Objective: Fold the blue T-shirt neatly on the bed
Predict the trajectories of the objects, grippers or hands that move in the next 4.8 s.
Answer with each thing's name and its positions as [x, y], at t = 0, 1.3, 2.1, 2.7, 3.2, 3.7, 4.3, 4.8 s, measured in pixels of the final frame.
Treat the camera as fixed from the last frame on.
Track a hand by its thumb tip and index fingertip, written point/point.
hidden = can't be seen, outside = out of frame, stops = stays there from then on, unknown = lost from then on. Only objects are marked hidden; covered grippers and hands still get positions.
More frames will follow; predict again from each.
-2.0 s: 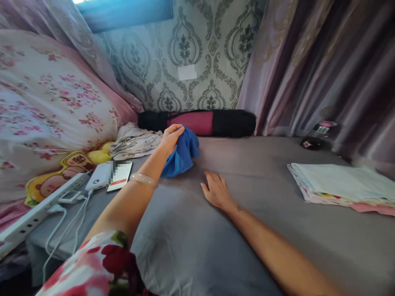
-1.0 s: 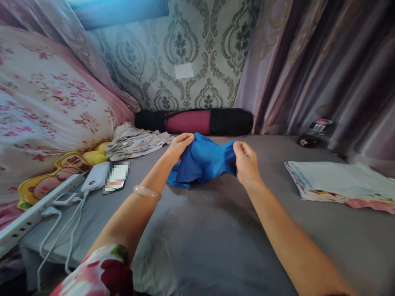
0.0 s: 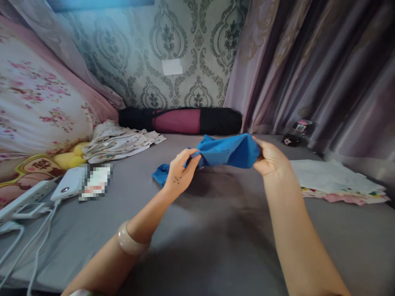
blue Pepsi T-shirt: [215, 154] [216, 170] [215, 174] [213, 172] [206, 169] [199, 162] [204, 152] [208, 151]
left hand: [199, 156]/[202, 155] [217, 161]/[213, 163] [203, 162]/[202, 162] [194, 167]/[195, 164] [178, 146]/[180, 147] [86, 69]/[108, 71] [122, 44]/[133, 48] [116, 37]/[132, 42]
right hand: [247, 134]/[248, 137] [239, 161]/[236, 163] [229, 154]/[227, 157] [230, 154]/[228, 157] [232, 154]/[229, 156] [294, 86]/[276, 82] [311, 36]/[288, 43] [312, 51]/[296, 51]

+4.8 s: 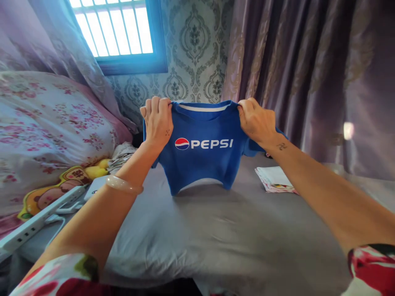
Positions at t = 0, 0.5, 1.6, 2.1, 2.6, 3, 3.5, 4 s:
blue Pepsi T-shirt: [204, 149] [194, 145] [203, 197] [203, 198] [198, 197] [198, 194] stops
left hand: [171, 106]/[173, 105] [142, 75]/[137, 68] [185, 159]/[186, 160] [191, 161]/[188, 162] unknown
right hand: [239, 108]/[237, 106] [253, 85]/[245, 82] [215, 160]/[215, 161] [210, 160]/[212, 161] [223, 162]/[225, 166] [222, 167]/[220, 164] [228, 163]/[228, 165] [229, 162]/[229, 164]

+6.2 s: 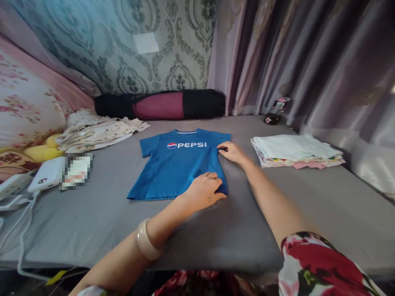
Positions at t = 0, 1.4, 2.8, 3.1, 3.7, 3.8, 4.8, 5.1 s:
left hand: [226, 197]/[221, 188] [230, 189]/[231, 193] [150, 149]/[143, 154] [150, 149]/[148, 151] [145, 146]/[138, 142] [152, 148]/[149, 143] [158, 176]/[158, 165] [195, 179]/[191, 166]
right hand: [220, 151]/[216, 149] [226, 147]/[218, 148] [141, 196]/[138, 190] [138, 191]/[139, 191] [144, 202]/[138, 207] [170, 167]/[165, 168] [215, 182]/[213, 170] [201, 161]/[201, 156]

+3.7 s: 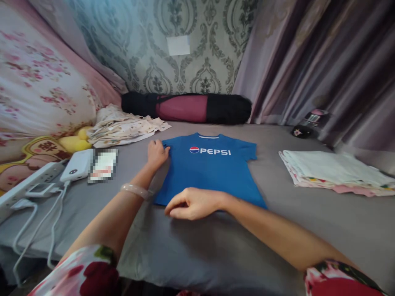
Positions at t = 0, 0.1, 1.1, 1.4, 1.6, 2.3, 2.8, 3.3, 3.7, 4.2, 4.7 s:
left hand: [169, 148]/[162, 143] [177, 150]/[173, 145] [183, 181]/[181, 169] [223, 191]/[217, 175] [231, 193]/[223, 176] [233, 199]/[232, 182] [218, 186]/[210, 167] [214, 180]/[205, 166] [198, 170]/[186, 160] [201, 171]/[186, 160] [195, 170]/[186, 160]
right hand: [175, 212]/[166, 215] [198, 175]/[192, 175] [245, 197]/[240, 182] [229, 171]/[226, 164] [220, 163]/[221, 155] [216, 140]/[219, 136] [220, 133]/[220, 135] unknown

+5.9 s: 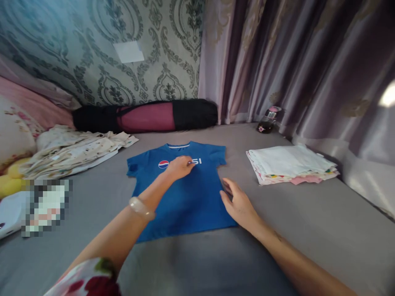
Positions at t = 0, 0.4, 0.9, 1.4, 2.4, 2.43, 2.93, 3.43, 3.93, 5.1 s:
left hand: [193, 164]/[192, 164] [234, 161]/[221, 153] [219, 152]/[220, 151] [194, 149]/[191, 148] [191, 156]/[193, 151] [191, 156]/[193, 151] [194, 157]/[194, 148] [192, 159]/[192, 148] [190, 157]/[191, 147] [190, 161]/[201, 156]
right hand: [223, 192]/[221, 178] [224, 193]/[223, 184] [218, 209]/[212, 197] [211, 224]/[202, 207] [207, 220]/[203, 223] [207, 220]/[203, 224] [195, 180]/[198, 168] [198, 156]/[201, 150] [197, 148]/[199, 142] [205, 145]/[201, 146]

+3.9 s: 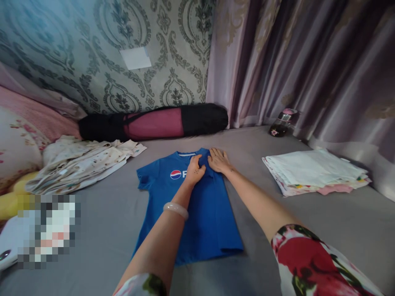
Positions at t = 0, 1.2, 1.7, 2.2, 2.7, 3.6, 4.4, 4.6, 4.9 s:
left hand: [203, 166]/[203, 155] [204, 170]/[214, 165] [203, 168]/[201, 159] [201, 167]/[205, 163] [198, 165]/[201, 160] [181, 199]/[172, 187] [175, 208]/[166, 194] stops
right hand: [209, 155]/[210, 149] [217, 152]/[212, 153] [211, 153]/[212, 155] [211, 155]/[214, 158] [206, 156]/[206, 151] [198, 158]/[202, 151] [201, 177]/[206, 167] [201, 184]/[207, 172] [202, 227]/[202, 202]

